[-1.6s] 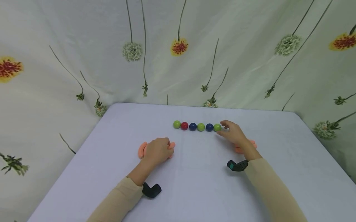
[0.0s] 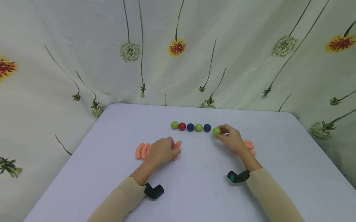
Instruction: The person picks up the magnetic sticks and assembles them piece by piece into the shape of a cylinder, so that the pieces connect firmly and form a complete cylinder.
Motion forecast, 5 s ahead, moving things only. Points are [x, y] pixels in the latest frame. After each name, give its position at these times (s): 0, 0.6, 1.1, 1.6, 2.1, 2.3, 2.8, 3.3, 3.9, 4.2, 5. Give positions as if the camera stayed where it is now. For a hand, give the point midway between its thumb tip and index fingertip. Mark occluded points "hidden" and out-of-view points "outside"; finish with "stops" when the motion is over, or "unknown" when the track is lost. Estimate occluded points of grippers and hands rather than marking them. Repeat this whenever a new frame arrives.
green magnetic ball: [216, 131] [208, 140] [204, 146] [202, 148] [202, 149] [202, 149] [203, 148] [202, 152] [202, 154] [202, 155] [205, 151]
curved peach magnetic stick: [177, 148] [186, 150] [190, 151] [191, 152] [192, 151] [192, 150] [191, 149] [192, 149] [192, 150] [192, 149] [198, 142]
left hand: [168, 150] [179, 149] [184, 149] [185, 150] [185, 150] [184, 147] [183, 149] [184, 149] [183, 148] [182, 146] [157, 146]
right hand: [209, 131] [202, 140] [197, 146] [195, 149] [195, 150] [195, 149] [196, 149] [195, 148] [193, 154] [195, 154] [198, 151]

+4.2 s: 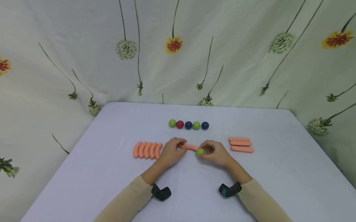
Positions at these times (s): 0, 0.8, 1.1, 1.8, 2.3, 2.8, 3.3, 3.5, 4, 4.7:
curved peach magnetic stick: [190, 147] [195, 140] stops
curved peach magnetic stick: [157, 150] [159, 151] [161, 151] [165, 150] [172, 154] [181, 156] [190, 158] [194, 157] [197, 157] [196, 159]
left hand: [180, 144] [154, 144] [154, 147] [159, 152] [166, 146] [172, 152] [182, 155] [186, 154] stops

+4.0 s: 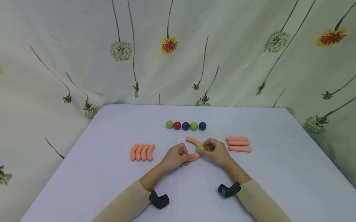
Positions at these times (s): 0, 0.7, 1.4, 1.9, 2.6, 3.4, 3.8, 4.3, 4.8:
green magnetic ball: [200, 149] [200, 149] [200, 149] [200, 149] [200, 149] [203, 148] [204, 149] [202, 156] [200, 156]
curved peach magnetic stick: [193, 141] [193, 141] [192, 141] [192, 141] [192, 141] [193, 141] [197, 140] [202, 144] [202, 143]

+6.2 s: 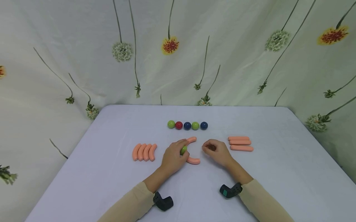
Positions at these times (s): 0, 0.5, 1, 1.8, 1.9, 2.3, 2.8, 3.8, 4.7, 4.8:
green magnetic ball: [184, 150] [185, 151] [185, 151] [185, 151] [185, 151] [184, 150] [185, 150] [184, 151] [196, 162] [196, 163]
curved peach magnetic stick: [193, 161] [191, 166] [190, 165] [192, 164] [192, 164] [193, 164] [192, 164] [192, 163] [209, 165] [209, 165]
curved peach magnetic stick: [191, 140] [195, 145] [194, 145] [195, 143] [195, 143] [195, 143] [194, 144] [194, 143] [194, 150] [194, 151]
dark blue magnetic ball: [204, 126] [204, 126] [204, 126] [204, 126] [204, 126] [204, 126] [205, 129] [205, 144] [202, 142] [201, 143]
right hand: [196, 147] [192, 143] [194, 144] [200, 131] [199, 128] [197, 125] [198, 129] [197, 144] stops

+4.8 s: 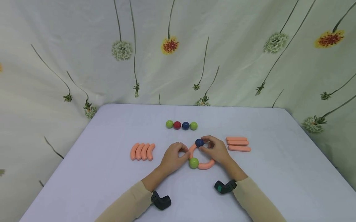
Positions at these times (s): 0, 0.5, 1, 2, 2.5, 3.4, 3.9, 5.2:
green magnetic ball: [194, 163] [191, 167] [188, 168] [185, 163] stops
curved peach magnetic stick: [207, 165] [205, 169] [202, 171] [197, 162] stops
curved peach magnetic stick: [192, 151] [190, 154] [188, 153] [180, 149] [177, 149] stops
dark blue magnetic ball: [199, 143] [196, 146] [195, 147] [185, 142] [180, 143] stops
green magnetic ball: [194, 126] [194, 126] [194, 126] [194, 126] [194, 126] [194, 126] [195, 128] [200, 147]
left hand: [182, 152] [183, 151] [182, 151] [174, 144] stops
right hand: [193, 143] [191, 146] [190, 147] [191, 147] [192, 144] [187, 126] [188, 129] [193, 147]

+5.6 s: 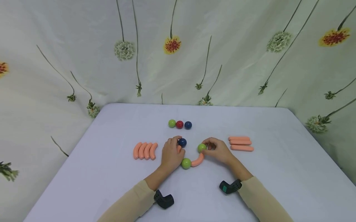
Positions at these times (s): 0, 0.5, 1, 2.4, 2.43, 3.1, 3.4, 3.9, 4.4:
green magnetic ball: [186, 163] [186, 164] [186, 164] [179, 150] [179, 150] [180, 148] [181, 147] [191, 136] [194, 137]
curved peach magnetic stick: [198, 161] [198, 162] [198, 162] [189, 162] [189, 161] [190, 162] [188, 153] [184, 139] [185, 138]
curved peach magnetic stick: [179, 149] [179, 149] [179, 149] [186, 141] [186, 141] [191, 141] [191, 142] [200, 140] [202, 145]
dark blue magnetic ball: [182, 142] [182, 142] [183, 143] [195, 139] [195, 139] [200, 142] [202, 143] [205, 150] [200, 156]
green magnetic ball: [202, 148] [203, 149] [203, 149] [202, 158] [201, 158] [200, 161] [200, 162] [184, 154] [178, 149]
left hand: [175, 143] [175, 143] [175, 143] [177, 150] [177, 149] [186, 150] [195, 161] [181, 154] [177, 149]
right hand: [195, 147] [196, 148] [195, 149] [197, 150] [197, 149] [192, 139] [195, 141] [200, 149] [199, 144]

